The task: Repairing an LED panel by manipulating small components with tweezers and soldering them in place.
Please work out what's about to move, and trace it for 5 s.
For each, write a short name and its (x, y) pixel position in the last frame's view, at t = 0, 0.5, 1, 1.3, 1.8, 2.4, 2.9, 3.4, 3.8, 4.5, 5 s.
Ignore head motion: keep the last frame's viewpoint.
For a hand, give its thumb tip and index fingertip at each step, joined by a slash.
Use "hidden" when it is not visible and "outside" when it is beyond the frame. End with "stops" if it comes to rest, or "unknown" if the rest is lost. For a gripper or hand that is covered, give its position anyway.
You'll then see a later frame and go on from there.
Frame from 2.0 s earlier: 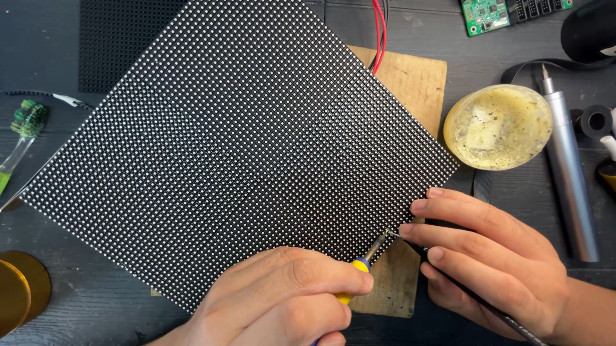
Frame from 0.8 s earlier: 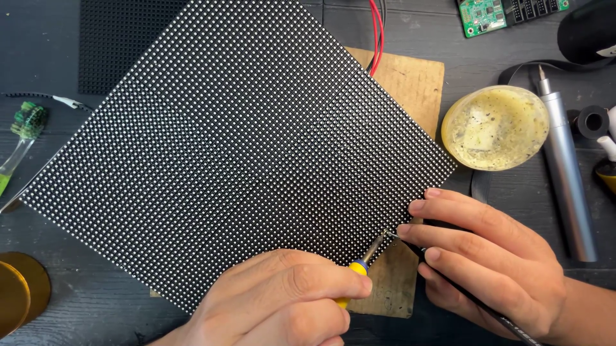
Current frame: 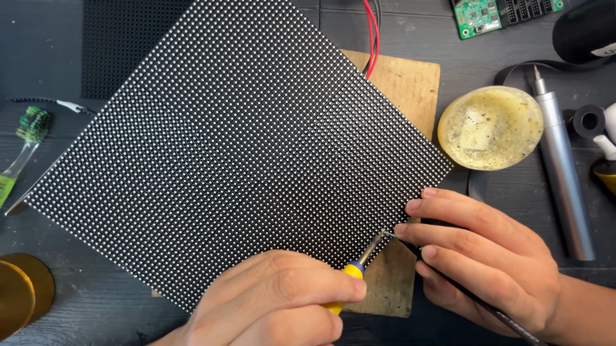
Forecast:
blue and yellow soldering iron: (346, 285) (353, 306) (377, 308) (384, 304) (383, 299) (383, 299) (383, 302) (383, 303) (384, 302) (369, 318) outside
black tweezers: (466, 291) (515, 271) (519, 270) (513, 272) (507, 269) (502, 272) (501, 273) (501, 274) (500, 275) (518, 278) (565, 243)
left hand: (329, 337)/(336, 321) (358, 332)/(357, 322) (368, 312)/(385, 311) (375, 306)/(398, 306) (371, 311)/(398, 301) (368, 308)/(396, 302) (370, 312)/(398, 306) (365, 313)/(396, 303) (367, 311)/(396, 303) outside outside
right hand: (423, 275)/(430, 251) (456, 262)/(456, 244) (461, 259)/(456, 246) (457, 265)/(448, 248) (453, 264)/(444, 248) (451, 266)/(444, 248) (446, 262)/(442, 249) (448, 265)/(444, 248) (447, 264)/(443, 248) (449, 264)/(447, 251) (525, 223)/(551, 220)

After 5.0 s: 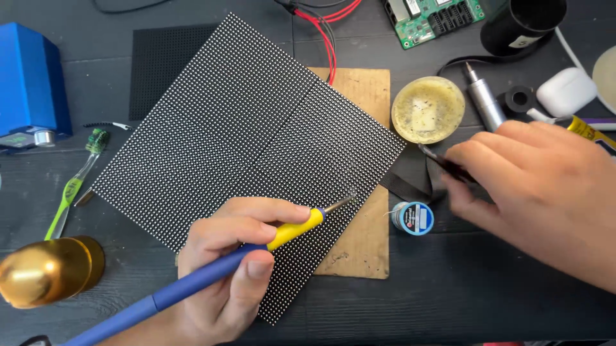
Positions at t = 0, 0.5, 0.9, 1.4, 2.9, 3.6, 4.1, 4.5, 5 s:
blue and yellow soldering iron: (274, 240) (255, 210) (256, 202) (278, 210) (288, 210) (289, 211) (285, 217) (310, 256) (230, 199)
black tweezers: (456, 171) (438, 152) (438, 152) (438, 152) (438, 152) (438, 152) (438, 152) (438, 152) (446, 161)
blue spool of solder wire: (413, 218) (413, 218) (392, 227) (387, 236) (389, 240) (390, 242) (403, 244) (404, 234) (404, 234)
left hand: (257, 257)/(266, 235) (238, 204)/(251, 202) (240, 192)/(253, 195) (268, 204)/(274, 203) (277, 205)/(285, 203) (277, 206)/(285, 205) (273, 217)/(282, 211) (292, 280)/(315, 249) (204, 203)/(222, 188)
right hand: (445, 171)/(463, 165) (415, 242)/(415, 190) (378, 247)/(394, 212) (368, 254)/(393, 223) (370, 253)/(396, 221) (371, 253)/(398, 220) (388, 246)/(402, 225) (403, 249)/(401, 202) (453, 179)/(454, 158)

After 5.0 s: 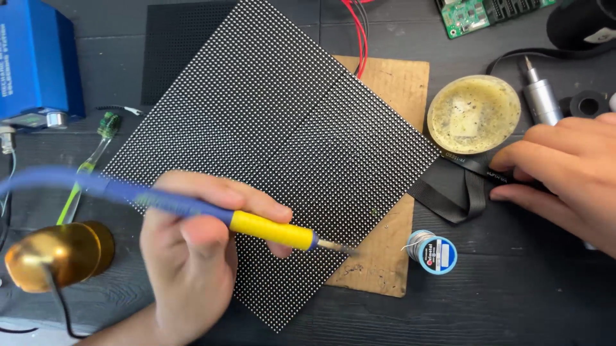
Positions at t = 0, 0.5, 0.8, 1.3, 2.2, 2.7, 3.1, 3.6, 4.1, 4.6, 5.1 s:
blue and yellow soldering iron: (239, 221) (338, 297) (346, 284) (353, 279) (343, 301) (339, 312) (338, 305) (343, 306) (342, 301) stops
black tweezers: (491, 174) (504, 162) (423, 179) (426, 156) (421, 172) (429, 187) (416, 237) (396, 241) (395, 242) (394, 239) (391, 235)
square LED panel: (264, 161) (264, 161) (264, 161) (264, 161) (263, 161) (263, 155) (252, 164) (246, 167) stops
round tub of yellow flux: (475, 114) (475, 114) (474, 102) (481, 93) stops
left hand: (206, 232)/(231, 202) (338, 343)/(312, 333) (346, 332)/(358, 296) (344, 294)/(365, 285) (335, 313)/(352, 294) (336, 328)/(344, 309) (340, 310)/(351, 309) (331, 311)/(356, 315) (344, 313)/(352, 305) (334, 307)/(351, 305) (335, 305)/(346, 303)
right hand: (495, 194)/(500, 169) (507, 194)/(487, 168) (397, 195)/(372, 189) (411, 179)/(387, 178) (411, 187)/(388, 192) (414, 203)/(389, 200) (418, 234)/(378, 230) (403, 239)/(369, 231) (404, 241)/(367, 233) (405, 239)/(367, 233) (398, 243)/(366, 229)

